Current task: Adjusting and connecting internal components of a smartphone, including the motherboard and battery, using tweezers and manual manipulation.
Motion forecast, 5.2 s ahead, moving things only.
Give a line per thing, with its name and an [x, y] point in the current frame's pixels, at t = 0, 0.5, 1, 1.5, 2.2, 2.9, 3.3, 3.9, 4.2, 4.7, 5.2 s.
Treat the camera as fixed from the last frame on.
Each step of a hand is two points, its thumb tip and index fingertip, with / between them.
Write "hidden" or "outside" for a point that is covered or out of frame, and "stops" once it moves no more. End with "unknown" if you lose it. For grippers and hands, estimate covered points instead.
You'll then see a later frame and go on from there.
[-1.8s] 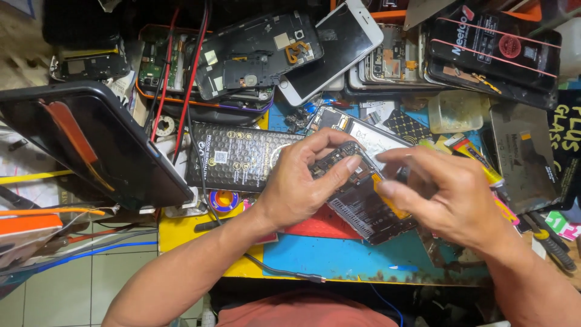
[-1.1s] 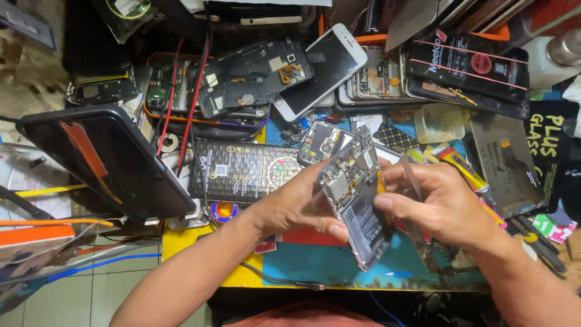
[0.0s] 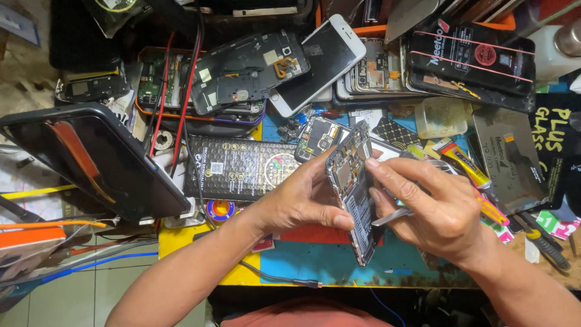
opened smartphone with exposed battery: [356, 193] [361, 204] [347, 193] [325, 170] [302, 184] [301, 152] [295, 142] [263, 137] [232, 126] [228, 117] [229, 130]
metal tweezers: [393, 217] [386, 227] [421, 137] [416, 142] stops
blue USB charging cable: [389, 308] [389, 308] [389, 308] [389, 308] [389, 308] [385, 309] [391, 307] outside [316, 264] [316, 272] [319, 277]
left hand: [351, 222]/[372, 158] [356, 225]/[374, 177] [330, 193]/[370, 156] [309, 163]/[357, 139] [280, 152]/[322, 173] [280, 138]/[332, 129] [274, 127]/[325, 124] [253, 130]/[295, 107] [228, 122]/[245, 86] [217, 110]/[246, 85] [226, 124]/[262, 103]
right hand: [377, 186]/[373, 164] [385, 195]/[372, 173] [424, 162]/[428, 136] [456, 157]/[444, 145] [391, 296]/[401, 278] outside/[406, 323] outside [356, 259]/[368, 258] [313, 171]/[326, 131] [302, 190]/[308, 183] [307, 186]/[311, 191]

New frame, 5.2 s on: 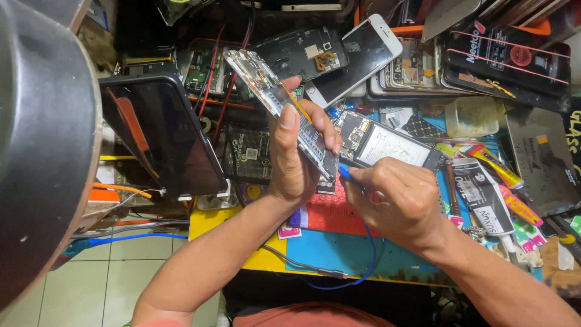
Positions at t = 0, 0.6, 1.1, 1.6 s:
opened smartphone with exposed battery: [283, 114] [313, 121] [337, 92] [345, 101]
blue USB charging cable: [374, 249] [380, 262] [378, 255] [380, 251]
left hand: [284, 107]/[314, 91] [339, 139]/[309, 93] [359, 125]/[366, 116] [366, 130]/[374, 125]
right hand: [349, 174]/[353, 178] [343, 182]/[350, 156] [368, 162]/[360, 136] [373, 191]/[370, 133]

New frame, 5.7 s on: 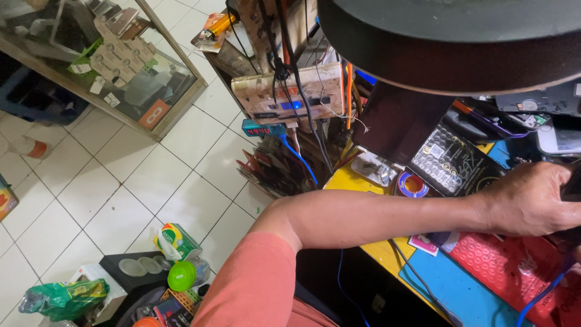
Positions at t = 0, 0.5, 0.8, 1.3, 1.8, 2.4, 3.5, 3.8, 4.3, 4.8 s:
opened smartphone with exposed battery: [572, 186] [579, 181] outside outside outside outside outside outside [579, 282] outside
blue USB charging cable: [537, 298] [542, 293] [533, 303] outside [523, 326] [512, 322] [463, 303] [453, 299] [460, 305] [461, 303]
left hand: outside/[547, 202] outside/[556, 207] outside/[571, 221] outside outside outside outside outside outside outside

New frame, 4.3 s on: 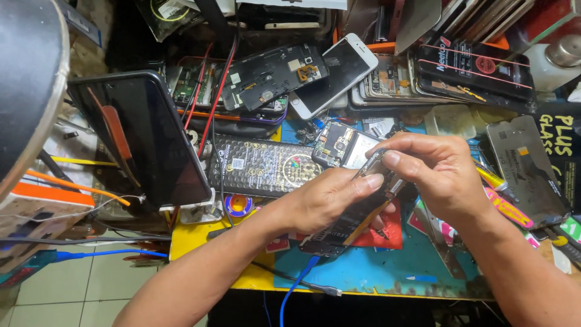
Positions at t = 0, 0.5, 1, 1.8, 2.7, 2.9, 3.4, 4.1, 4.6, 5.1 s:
opened smartphone with exposed battery: [354, 209] [352, 209] [350, 184] [358, 194] [358, 185] [363, 181] [363, 180] [364, 182] [364, 180] [357, 190]
blue USB charging cable: [288, 295] [283, 296] [304, 288] [312, 288] [300, 273] [301, 274] [299, 274] [301, 274] [299, 272] [299, 269]
left hand: [375, 178]/[390, 212] [376, 176]/[378, 211] [357, 149]/[381, 115] [374, 163]/[394, 128] [372, 164]/[393, 129] [376, 164]/[394, 127] [378, 166]/[396, 129] [375, 167]/[396, 132] [378, 168]/[396, 125] [376, 164]/[392, 117]
right hand: [389, 157]/[376, 157] [382, 159]/[370, 157] [399, 135]/[400, 125] [395, 148]/[400, 147] [386, 157]/[404, 154] [384, 156]/[404, 155] [388, 158]/[408, 157] [389, 156]/[410, 159] [385, 156]/[406, 160] [383, 161]/[389, 156]

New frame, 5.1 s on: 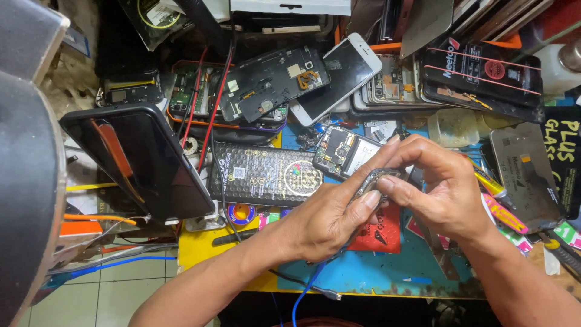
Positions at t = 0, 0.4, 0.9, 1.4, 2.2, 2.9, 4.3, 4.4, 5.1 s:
opened smartphone with exposed battery: [358, 211] [360, 199] [354, 216] [366, 215] [367, 187] [371, 197] [350, 207] [347, 208] [346, 216]
blue USB charging cable: [301, 296] [303, 299] [310, 305] [354, 300] [381, 286] [391, 302] outside outside [351, 324]
left hand: [377, 195]/[394, 139] [371, 194]/[388, 135] [370, 180]/[393, 136] [370, 171]/[378, 128] [343, 148]/[351, 139] [388, 158]/[362, 150] [358, 167]/[335, 159] [359, 167]/[335, 157] [370, 186]/[354, 173]
right hand: [384, 180]/[390, 173] [381, 175]/[393, 155] [378, 181]/[385, 174] [363, 199]/[382, 168] [385, 166]/[387, 148] [377, 179]/[377, 159] [373, 202]/[350, 173] [368, 203]/[341, 171] [374, 215]/[330, 160]

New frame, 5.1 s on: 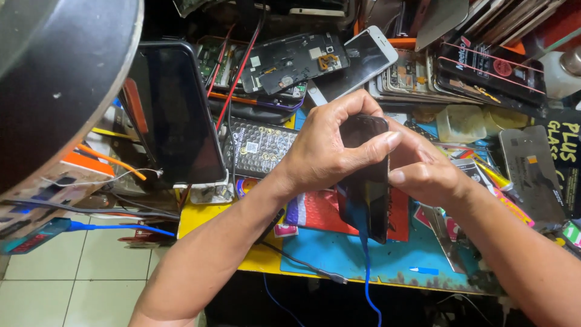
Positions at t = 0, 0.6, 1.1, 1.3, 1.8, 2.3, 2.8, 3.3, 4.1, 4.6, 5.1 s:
opened smartphone with exposed battery: [365, 178] [366, 181] [368, 182] [368, 184] [367, 185] [367, 186] [367, 186] [367, 186] [370, 188] [369, 148] [376, 140]
blue USB charging cable: [368, 282] [368, 283] [365, 283] [363, 284] [357, 286] [357, 286] [357, 285] [357, 285] [369, 306] [394, 295] [396, 239]
left hand: [394, 139]/[376, 132] [395, 139]/[378, 134] [396, 141]/[382, 136] [397, 144]/[383, 137] [395, 146]/[382, 140] [394, 145]/[381, 138] [394, 147]/[381, 141] [394, 148]/[381, 141] [399, 147]/[384, 142] [394, 96]/[373, 96] [397, 100]/[385, 96]
right hand: [394, 175]/[348, 130] [395, 178]/[359, 141] [395, 181]/[356, 130] [398, 181]/[359, 135] [395, 180]/[359, 135] [395, 181]/[362, 137] [396, 181]/[360, 137] [396, 183]/[360, 137] [397, 185]/[366, 148] [370, 152]/[374, 135] [378, 138]/[385, 120]

